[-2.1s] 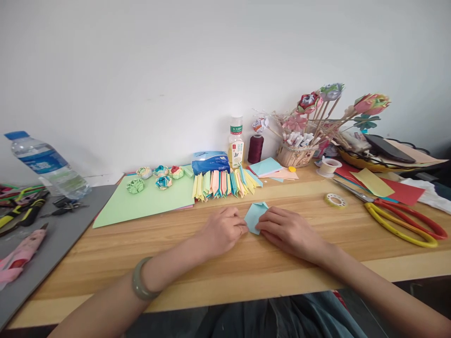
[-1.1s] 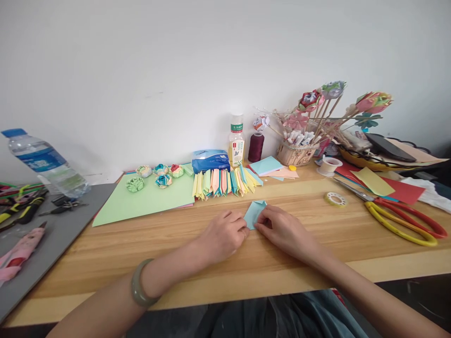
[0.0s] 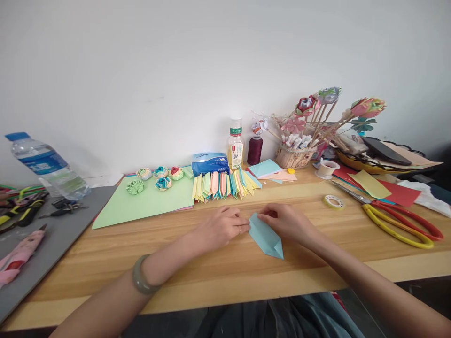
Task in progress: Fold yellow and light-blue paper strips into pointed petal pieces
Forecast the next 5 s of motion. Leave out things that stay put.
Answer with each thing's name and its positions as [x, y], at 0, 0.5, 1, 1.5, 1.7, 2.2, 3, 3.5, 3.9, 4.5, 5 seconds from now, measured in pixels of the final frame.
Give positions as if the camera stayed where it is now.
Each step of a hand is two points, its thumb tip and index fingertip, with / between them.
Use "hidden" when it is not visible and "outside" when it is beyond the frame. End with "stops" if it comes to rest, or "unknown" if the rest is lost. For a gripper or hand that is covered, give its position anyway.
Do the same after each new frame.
light-blue folded paper petal: [266, 238] [265, 238] [263, 239] [263, 241] [264, 241] [265, 234] [257, 221] [259, 218] [257, 220] stops
left hand: [240, 228]/[251, 226] [244, 224]/[252, 225] [248, 227]/[254, 225] [240, 225]/[255, 226] [238, 226]/[255, 226] [239, 227]/[250, 227] [252, 232]/[245, 230] [246, 221]/[243, 227] [245, 226]/[245, 228] [244, 221]/[244, 224] [242, 222]/[243, 228]
right hand: [261, 214]/[262, 218] [263, 217]/[258, 221] [260, 223]/[259, 228] [260, 224]/[256, 227] [262, 224]/[256, 227] [286, 219]/[274, 223] [276, 224]/[271, 222] [275, 224]/[271, 217] [274, 224]/[271, 226] [270, 219]/[269, 224] [269, 217]/[270, 223]

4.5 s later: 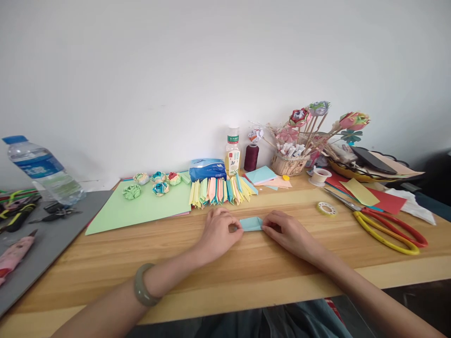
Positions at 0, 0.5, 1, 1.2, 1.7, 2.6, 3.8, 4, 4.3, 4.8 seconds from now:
light-blue folded paper petal: [252, 223] [250, 225] [250, 225] [249, 224] [251, 225] [259, 234] [256, 237] [258, 238] [260, 236] [264, 240]
left hand: [240, 228]/[240, 231] [238, 229]/[239, 234] [238, 229]/[237, 234] [237, 229]/[236, 229] [241, 229]/[252, 235] [244, 257]/[259, 245] [253, 262]/[257, 257] [252, 269]/[260, 261] [248, 261]/[262, 261] [238, 248]/[253, 247]
right hand: [265, 226]/[265, 231] [265, 224]/[265, 230] [266, 226]/[265, 228] [266, 226]/[265, 226] [282, 230]/[258, 230] [274, 256]/[261, 243] [279, 246]/[265, 238] [277, 249]/[266, 238] [272, 263]/[260, 249] [274, 271]/[259, 261]

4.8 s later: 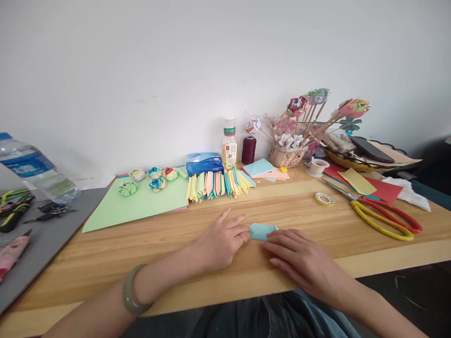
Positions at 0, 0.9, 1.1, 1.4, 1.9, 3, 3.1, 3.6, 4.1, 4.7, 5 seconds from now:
left hand: [236, 240]/[252, 238] [255, 249]/[254, 238] [247, 235]/[250, 234] [243, 229]/[247, 223] [243, 232]/[244, 235] [246, 233]/[243, 235] [245, 231]/[243, 235] [242, 226]/[242, 230] [244, 231]/[249, 224] [261, 254]/[265, 237] [249, 244]/[261, 243]
right hand: [272, 261]/[258, 252] [270, 238]/[269, 239] [270, 237]/[262, 233] [276, 237]/[267, 221] [275, 235]/[269, 236] [276, 231]/[274, 239] [276, 231]/[274, 239] [272, 227]/[272, 235] [272, 228]/[273, 234] [273, 244]/[262, 233] [274, 249]/[262, 233]

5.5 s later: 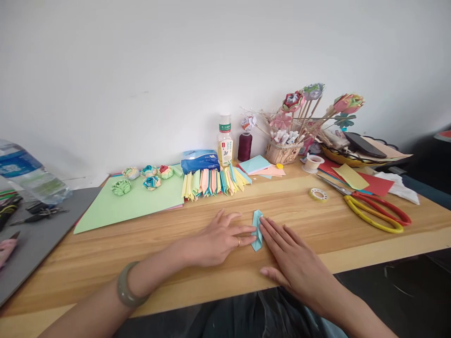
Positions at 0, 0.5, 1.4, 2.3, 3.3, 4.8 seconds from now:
left hand: [236, 243]/[260, 240] [239, 245]/[262, 238] [246, 249]/[263, 242] [245, 245]/[253, 243] [242, 250]/[254, 246] [233, 248]/[247, 248]
right hand: [259, 264]/[257, 225] [248, 282]/[255, 233] [258, 259]/[253, 222] [261, 217]/[264, 224] [258, 221]/[262, 227] [268, 246]/[253, 218]

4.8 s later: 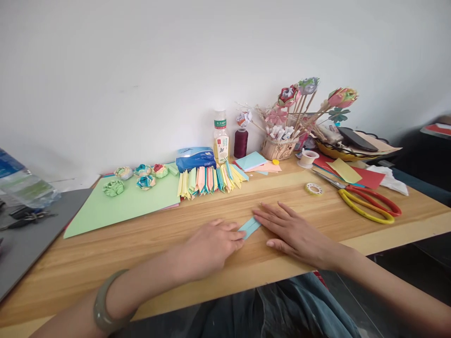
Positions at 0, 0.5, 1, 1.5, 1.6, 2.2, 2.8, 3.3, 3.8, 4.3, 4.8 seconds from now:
light-blue folded paper petal: [249, 227] [241, 233] [246, 232] [250, 228] [249, 228] [247, 227] [245, 227] [252, 225] [252, 221] [236, 217] [236, 224]
left hand: [231, 246]/[246, 245] [229, 248]/[236, 241] [234, 244]/[242, 238] [245, 237]/[241, 238] [244, 237]/[240, 238] [234, 226]/[238, 229] [237, 226]/[242, 224] [235, 239]/[244, 228] [231, 224]/[235, 229] [239, 213]/[241, 223] [224, 197]/[240, 215]
right hand: [266, 242]/[251, 215] [260, 267]/[243, 224] [260, 269]/[243, 222] [261, 238]/[247, 222] [262, 234]/[251, 229] [254, 220]/[255, 226] [250, 218]/[256, 220] [257, 216]/[261, 217] [261, 214]/[254, 215] [234, 217]/[242, 236] [239, 222]/[234, 238]

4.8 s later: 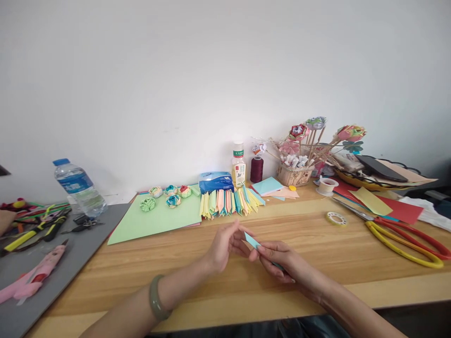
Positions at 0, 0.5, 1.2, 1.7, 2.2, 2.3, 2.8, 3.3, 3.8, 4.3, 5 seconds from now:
light-blue folded paper petal: [254, 243] [266, 246] [264, 193] [250, 186] stops
stack of colored paper squares: [271, 187] [271, 187] [271, 187] [267, 187] [269, 192] [269, 193] [284, 197] [297, 212] [298, 219] [294, 180] [291, 189]
left hand: [243, 219]/[257, 239] [253, 239]/[255, 246] [242, 194]/[249, 193] [267, 223]/[268, 206] [253, 207]/[254, 208] [258, 210]/[261, 208] [262, 206]/[265, 200] [286, 204]/[270, 184] [289, 213]/[281, 196] [284, 180]/[287, 173] [281, 196]/[272, 174]
right hand: [256, 244]/[252, 261] [274, 250]/[277, 267] [280, 202]/[272, 206] [271, 192]/[265, 183] [270, 200]/[264, 187] [270, 201]/[263, 185] [286, 201]/[280, 189] [299, 203]/[295, 189] [300, 214]/[298, 200] [306, 179]/[302, 177] [306, 194]/[298, 178]

